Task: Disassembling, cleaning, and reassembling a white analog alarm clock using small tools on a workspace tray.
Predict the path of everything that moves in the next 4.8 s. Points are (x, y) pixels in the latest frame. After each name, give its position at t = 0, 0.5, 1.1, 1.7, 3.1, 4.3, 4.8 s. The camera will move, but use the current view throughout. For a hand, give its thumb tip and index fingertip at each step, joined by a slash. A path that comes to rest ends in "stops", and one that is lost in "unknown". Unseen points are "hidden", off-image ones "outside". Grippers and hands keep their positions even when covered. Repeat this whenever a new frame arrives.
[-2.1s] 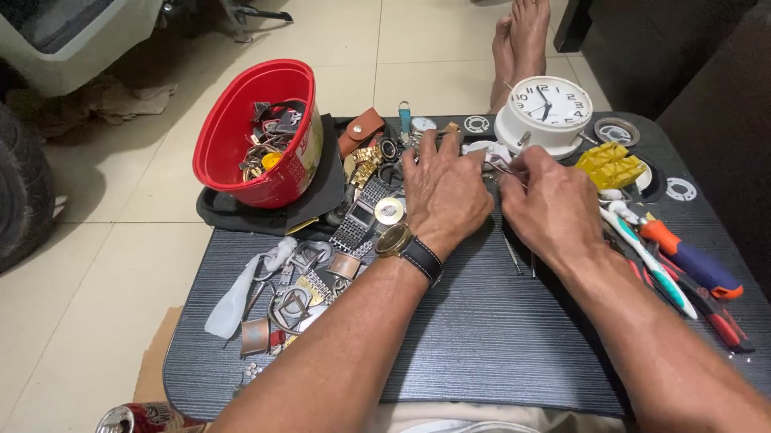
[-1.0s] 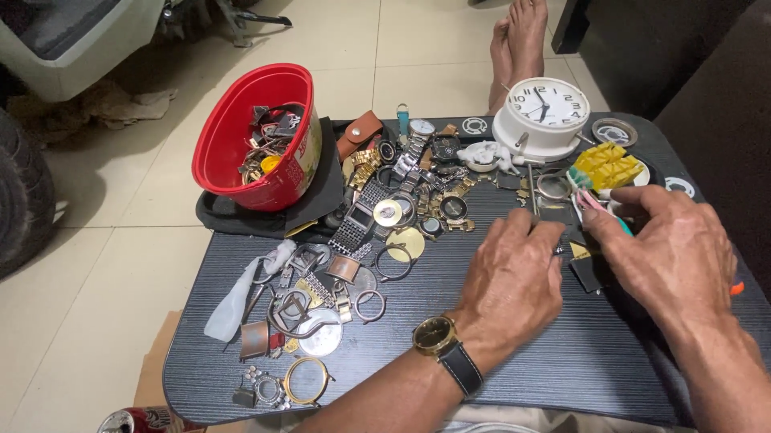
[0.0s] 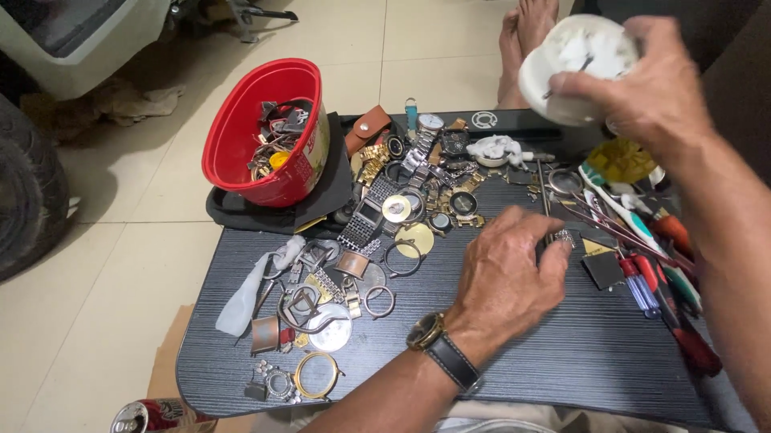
white analog alarm clock: (581, 67) (575, 252) (512, 277) (523, 268) (525, 263) (529, 264) (501, 245)
small dark sandpaper piece: (604, 266) hidden hidden hidden hidden (566, 260) (576, 258)
left hand: (555, 244)/(556, 228) (497, 240)/(502, 223) (435, 182)/(464, 184) (510, 246)/(443, 193) (568, 321)/(500, 210) (567, 315)/(498, 210) (534, 284)/(462, 196)
right hand: (558, 90)/(635, 28) (559, 307)/(621, 208) (516, 340)/(538, 237) (577, 273)/(597, 221) (592, 256)/(577, 231) (581, 260)/(580, 247) (599, 251)/(587, 255)

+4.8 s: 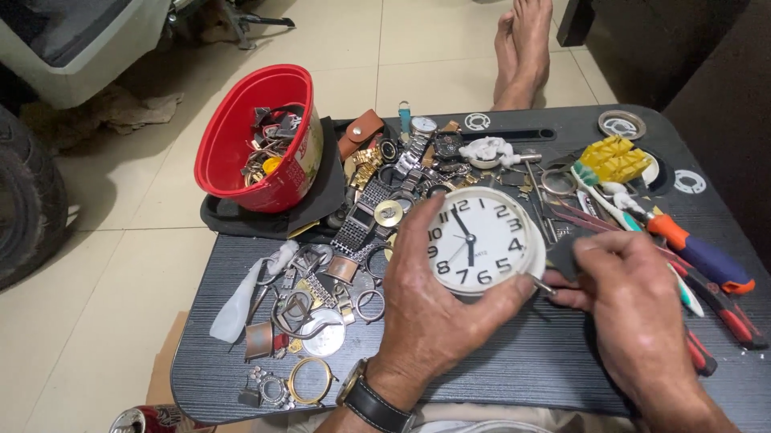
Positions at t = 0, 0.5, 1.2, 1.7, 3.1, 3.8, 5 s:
white analog alarm clock: (479, 243) (498, 262) (502, 261) (501, 262) (501, 263) (503, 257) (498, 250)
small dark sandpaper piece: (564, 255) (577, 243) (534, 223) (547, 230) (513, 222) (552, 246) (534, 219)
left hand: (518, 281)/(446, 196) (535, 309)/(472, 205) (540, 324)/(469, 206) (538, 324)/(471, 208) (534, 330)/(470, 202) (522, 311)/(474, 203) (527, 296)/(466, 198)
right hand: (585, 247)/(575, 251) (602, 234)/(596, 232) (544, 221)/(529, 225) (557, 231)/(542, 243) (516, 213)/(517, 217) (560, 234)/(552, 238) (543, 207)/(539, 228)

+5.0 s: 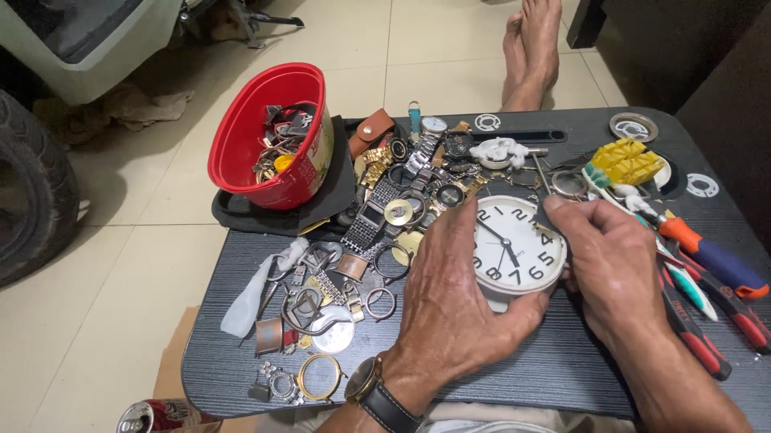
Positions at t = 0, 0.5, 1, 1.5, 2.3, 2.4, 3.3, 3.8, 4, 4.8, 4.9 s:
small dark sandpaper piece: (545, 218) (549, 232) (558, 238) (551, 246) (557, 242) (559, 268) (561, 263) (556, 257) (557, 236) (552, 216) (554, 219)
left hand: (539, 293)/(478, 195) (555, 299)/(469, 189) (559, 292)/(467, 192) (525, 293)/(458, 201) (548, 307)/(478, 210) (543, 307)/(464, 205) (554, 308)/(468, 208) (550, 298)/(462, 197) (544, 301)/(470, 206) (538, 308)/(477, 205) (542, 307)/(477, 205)
right hand: (555, 206)/(550, 227) (558, 222)/(551, 234) (563, 231)/(557, 229) (564, 240)/(558, 232) (567, 233)/(558, 225) (567, 257)/(557, 232) (569, 250)/(556, 232) (562, 245)/(552, 237) (567, 226)/(561, 235) (562, 202)/(561, 220) (564, 210)/(555, 218)

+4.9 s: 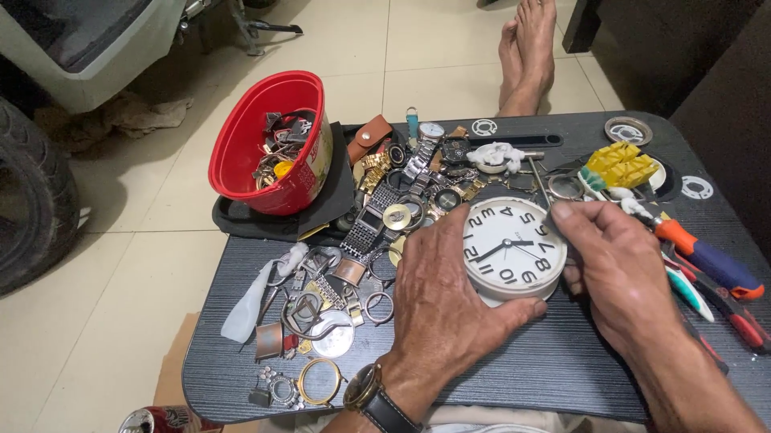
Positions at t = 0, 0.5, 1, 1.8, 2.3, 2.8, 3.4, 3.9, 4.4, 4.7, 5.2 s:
small dark sandpaper piece: (552, 221) (563, 230) (552, 223) (558, 257) (562, 227) (557, 234) hidden hidden hidden hidden hidden
left hand: (540, 309)/(475, 209) (536, 309)/(473, 207) (536, 301)/(477, 206) (536, 299)/(466, 206) (537, 302)/(468, 208) (540, 301)/(469, 210) (543, 300)/(469, 211) (540, 299)/(467, 208) (535, 297)/(465, 207) (534, 295)/(462, 206) (536, 294)/(458, 208)
right hand: (562, 213)/(552, 220) (570, 220)/(562, 228) (559, 210)/(552, 224) (565, 245)/(556, 240) (567, 222)/(561, 222) (567, 236)/(561, 221) (551, 241)/(560, 215) (560, 242)/(562, 226) (552, 250)/(555, 214) (535, 229)/(541, 195) (533, 256)/(544, 211)

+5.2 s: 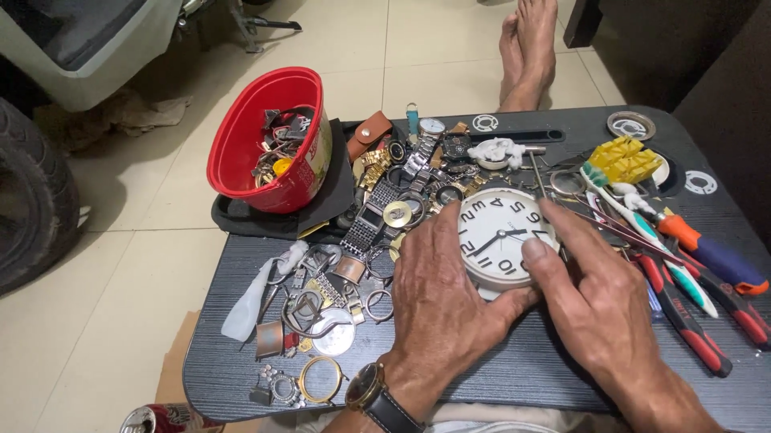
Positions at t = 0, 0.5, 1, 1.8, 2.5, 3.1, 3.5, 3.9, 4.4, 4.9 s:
left hand: (536, 290)/(458, 204) (531, 291)/(457, 204) (527, 286)/(454, 201) (533, 286)/(462, 200) (530, 288)/(457, 204) (533, 289)/(457, 201) (532, 284)/(459, 200) (525, 281)/(454, 195) (521, 282)/(454, 197) (529, 278)/(459, 200)
right hand: (534, 252)/(544, 207) (540, 260)/(543, 219) (537, 264)/(555, 215) (544, 256)/(554, 212) (525, 234)/(537, 193) (522, 230)/(527, 189) (543, 284)/(553, 234) (533, 279)/(553, 226) (539, 301)/(566, 253) (550, 261)/(561, 232)

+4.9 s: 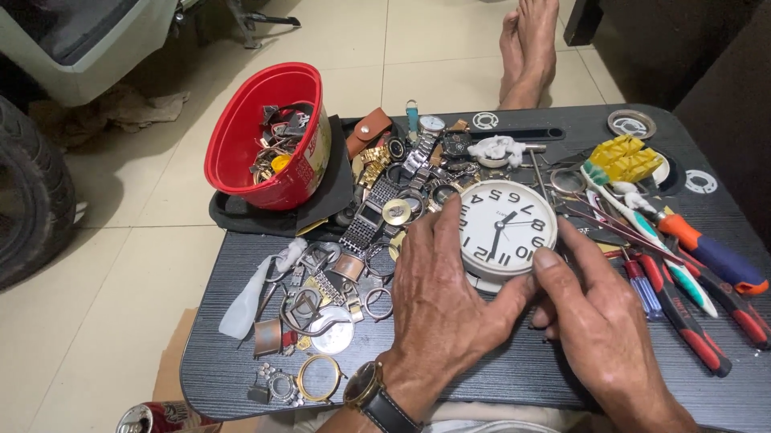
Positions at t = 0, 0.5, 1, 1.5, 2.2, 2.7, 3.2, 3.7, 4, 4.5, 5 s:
white analog alarm clock: (504, 231) (498, 234) (497, 234) (494, 233) (513, 253) (506, 245) (489, 247) (473, 233) (441, 221) (449, 224) (489, 243)
small dark sandpaper piece: hidden hidden hidden hidden hidden hidden hidden (569, 234) (505, 289) (532, 263) (560, 233)
left hand: (528, 276)/(457, 197) (522, 272)/(451, 195) (529, 275)/(451, 196) (523, 273)/(449, 194) (539, 298)/(474, 209) (534, 288)/(467, 205) (524, 286)/(453, 209) (515, 278)/(437, 202) (487, 255)/(394, 196) (490, 261)/(403, 197) (528, 288)/(451, 206)
right hand: (548, 258)/(560, 229) (539, 270)/(554, 230) (540, 260)/(551, 224) (532, 264)/(551, 220) (550, 308)/(571, 252) (536, 290)/(564, 232) (528, 283)/(546, 227) (591, 235)/(575, 238) (521, 304)/(510, 277) (493, 243)/(471, 213) (575, 248)/(581, 224)

